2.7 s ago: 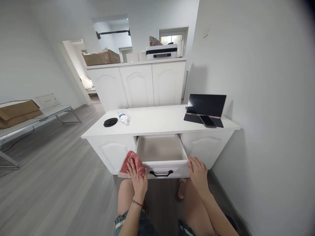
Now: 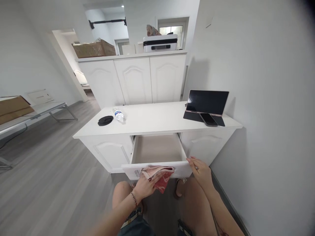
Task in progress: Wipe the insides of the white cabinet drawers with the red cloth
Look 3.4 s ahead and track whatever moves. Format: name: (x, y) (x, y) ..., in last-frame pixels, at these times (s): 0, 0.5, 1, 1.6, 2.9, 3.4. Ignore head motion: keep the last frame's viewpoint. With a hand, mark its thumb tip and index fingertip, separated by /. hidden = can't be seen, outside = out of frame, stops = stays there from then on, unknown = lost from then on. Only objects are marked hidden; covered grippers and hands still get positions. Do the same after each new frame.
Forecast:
red patterned cloth: (159, 176) (178, 170) (146, 169) (135, 173) (136, 199) (135, 200)
white drawer with black handle: (158, 155) (158, 155) (159, 155) (158, 155) (159, 148) (158, 142)
left hand: (156, 183)/(165, 172) (180, 181)/(187, 169) (143, 179)/(151, 167) (142, 180)/(136, 170) (127, 192)/(131, 190) (126, 191)/(133, 188)
right hand: (189, 161)/(186, 160) (191, 160)/(186, 161) (194, 160)/(187, 160) (189, 164)/(186, 158) (158, 156)/(157, 155) (157, 146)/(156, 145)

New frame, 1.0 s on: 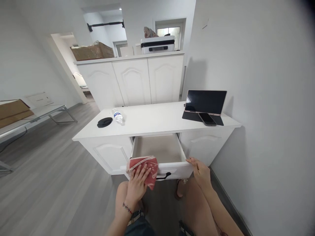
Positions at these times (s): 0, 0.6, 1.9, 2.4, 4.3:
red patterned cloth: (145, 170) (134, 175) (136, 200) (135, 201) (139, 205)
white drawer with black handle: hidden hidden (143, 158) (143, 158) (155, 160)
white drawer with black handle: (158, 156) (157, 156) (158, 148) (157, 143) (156, 142)
left hand: (143, 181)/(151, 168) (141, 181)/(136, 172) (126, 194)/(131, 191) (125, 192)/(133, 190) (129, 200)/(133, 198)
right hand: (192, 160)/(186, 160) (188, 164)/(185, 158) (157, 157)/(156, 156) (156, 146)/(155, 146) (160, 168)/(158, 164)

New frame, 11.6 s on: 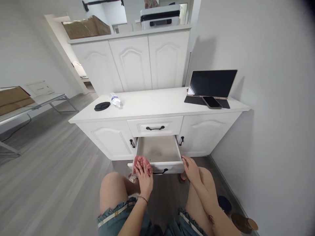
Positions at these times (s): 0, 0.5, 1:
red patterned cloth: (142, 165) (156, 160) (168, 159)
left hand: (150, 170)/(144, 160) (161, 166)/(158, 155) (173, 168)/(173, 156)
right hand: (184, 160)/(181, 157) (184, 156)/(181, 155) (184, 147)/(181, 153)

